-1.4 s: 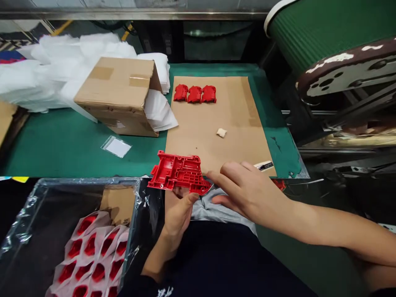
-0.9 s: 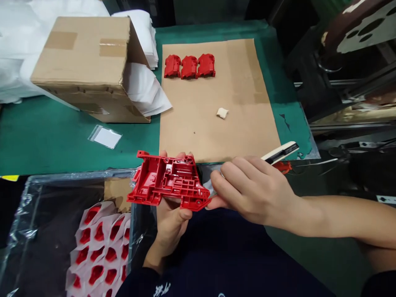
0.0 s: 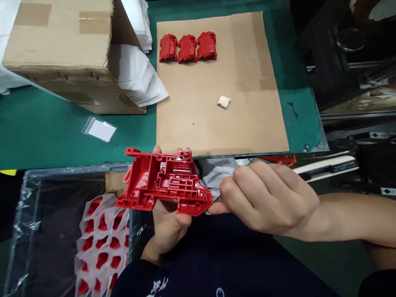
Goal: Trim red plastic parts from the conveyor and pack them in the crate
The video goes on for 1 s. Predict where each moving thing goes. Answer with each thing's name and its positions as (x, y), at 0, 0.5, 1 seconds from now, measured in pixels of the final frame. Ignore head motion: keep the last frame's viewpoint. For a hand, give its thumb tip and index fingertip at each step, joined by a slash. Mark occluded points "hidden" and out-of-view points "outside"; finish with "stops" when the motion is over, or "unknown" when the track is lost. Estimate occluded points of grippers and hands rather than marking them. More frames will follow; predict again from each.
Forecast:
red plastic housing half: (164, 182) (167, 177) (206, 173)
utility knife: (297, 173) (284, 171) (267, 164)
left hand: (184, 216)/(158, 153) (171, 215)/(176, 165) (177, 191)/(197, 183)
right hand: (208, 198)/(232, 189) (203, 213)/(223, 185) (197, 234)/(211, 192)

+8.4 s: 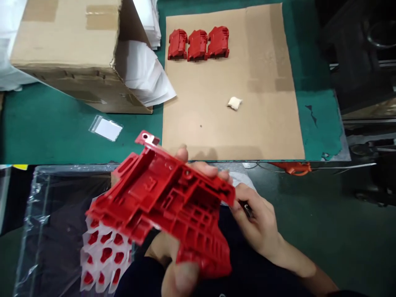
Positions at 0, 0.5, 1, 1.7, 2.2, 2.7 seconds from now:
red plastic housing half: (166, 206) (183, 187) (188, 184) (187, 186) (186, 185) (183, 184)
utility knife: (247, 210) (264, 235) (255, 220) (292, 217) (298, 221) (294, 222)
left hand: (168, 210)/(161, 162) (202, 221)/(186, 163) (208, 218)/(191, 157) (209, 219)/(195, 166) (212, 218)/(198, 162) (209, 218)/(193, 162)
right hand: (231, 202)/(233, 211) (243, 234)/(239, 230) (240, 223)/(232, 219) (224, 237)/(230, 210) (225, 235)/(234, 214) (221, 232)/(232, 215)

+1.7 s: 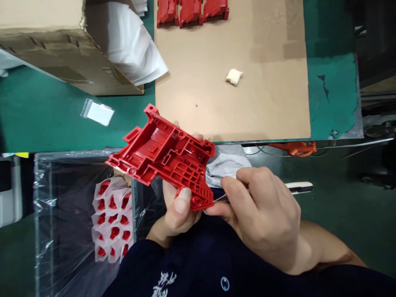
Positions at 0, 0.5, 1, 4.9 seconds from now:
red plastic housing half: (165, 158) (165, 157) (164, 157) (200, 107)

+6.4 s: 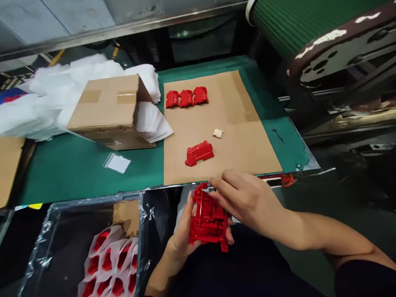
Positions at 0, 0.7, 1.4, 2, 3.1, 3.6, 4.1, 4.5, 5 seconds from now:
red plastic housing half: (209, 218) (213, 215) (208, 212) (206, 212) (203, 216) (204, 214) (207, 219) (205, 216) (200, 209)
utility knife: (257, 182) (257, 185) (246, 183) (244, 184) (244, 184) (247, 187) (245, 183) (242, 185) (217, 181)
left hand: (193, 193)/(230, 201) (199, 197)/(228, 200) (199, 192)/(220, 192) (197, 194)/(214, 184) (191, 197)/(217, 198) (193, 196)/(217, 202) (195, 201)/(218, 204) (196, 193)/(218, 198) unknown
right hand: (214, 191)/(214, 190) (215, 190)/(220, 192) (210, 186)/(216, 188) (210, 186)/(215, 188) (212, 187)/(217, 187) (210, 189)/(215, 187) (214, 183)/(218, 182) (212, 188)/(215, 186) (206, 181)/(201, 184)

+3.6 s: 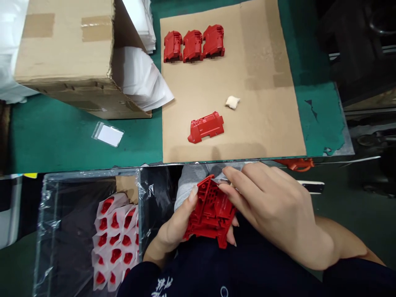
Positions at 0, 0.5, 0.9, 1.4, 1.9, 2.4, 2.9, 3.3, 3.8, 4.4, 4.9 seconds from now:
red plastic housing half: (206, 127) (206, 127) (206, 127) (206, 127) (206, 127) (206, 127) (207, 133) (206, 167) (204, 174) stops
red plastic housing half: (210, 211) (213, 213) (211, 212) (204, 203) (199, 195) (194, 188) (202, 178) (207, 160) (206, 168) stops
utility knife: (278, 184) (277, 178) (269, 181) (231, 172) (224, 166) (265, 101) (274, 105) stops
right hand: (222, 181)/(227, 176) (227, 174)/(231, 170) (224, 179)/(227, 174) (215, 169)/(207, 171) (206, 163)/(213, 168) (259, 99)/(258, 94) (217, 120)/(225, 137) (226, 177)/(221, 190) (223, 188)/(226, 201) (230, 186)/(231, 201) (227, 186)/(230, 201)

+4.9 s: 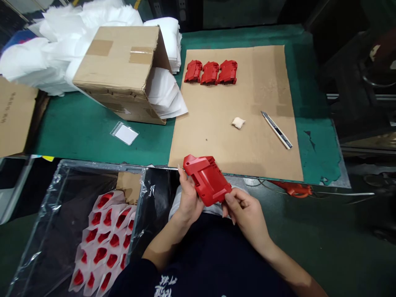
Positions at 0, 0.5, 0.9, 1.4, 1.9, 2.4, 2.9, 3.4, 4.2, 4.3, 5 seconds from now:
red plastic housing half: (207, 179) (209, 189) (209, 186) (207, 175) (210, 152) (206, 145) (206, 145) (205, 145) (206, 146) (206, 146) (207, 143)
red plastic housing half: (210, 174) (210, 175) (211, 169) (209, 160) (213, 144) (210, 138) (208, 137) (206, 137) (208, 139) (209, 139) (209, 135)
small cream-colored pad: (238, 123) (238, 123) (238, 123) (238, 123) (238, 123) (229, 133) (219, 146) stops
left hand: (180, 162)/(211, 166) (183, 168)/(213, 161) (223, 201)/(206, 156) (220, 177)/(205, 151) (205, 125)/(209, 129) (194, 126)/(203, 132) (192, 126)/(203, 132) (192, 125)/(202, 133) (193, 125)/(203, 134) (193, 125)/(203, 134) (195, 124)/(204, 131)
right hand: (225, 192)/(226, 208) (234, 206)/(214, 202) (216, 195)/(221, 173) (211, 186)/(216, 167) (209, 153)/(214, 146) (227, 130)/(225, 133) (216, 140)/(215, 145) (216, 140)/(216, 146) (217, 137)/(220, 147) (216, 137)/(221, 147) (218, 141)/(218, 147)

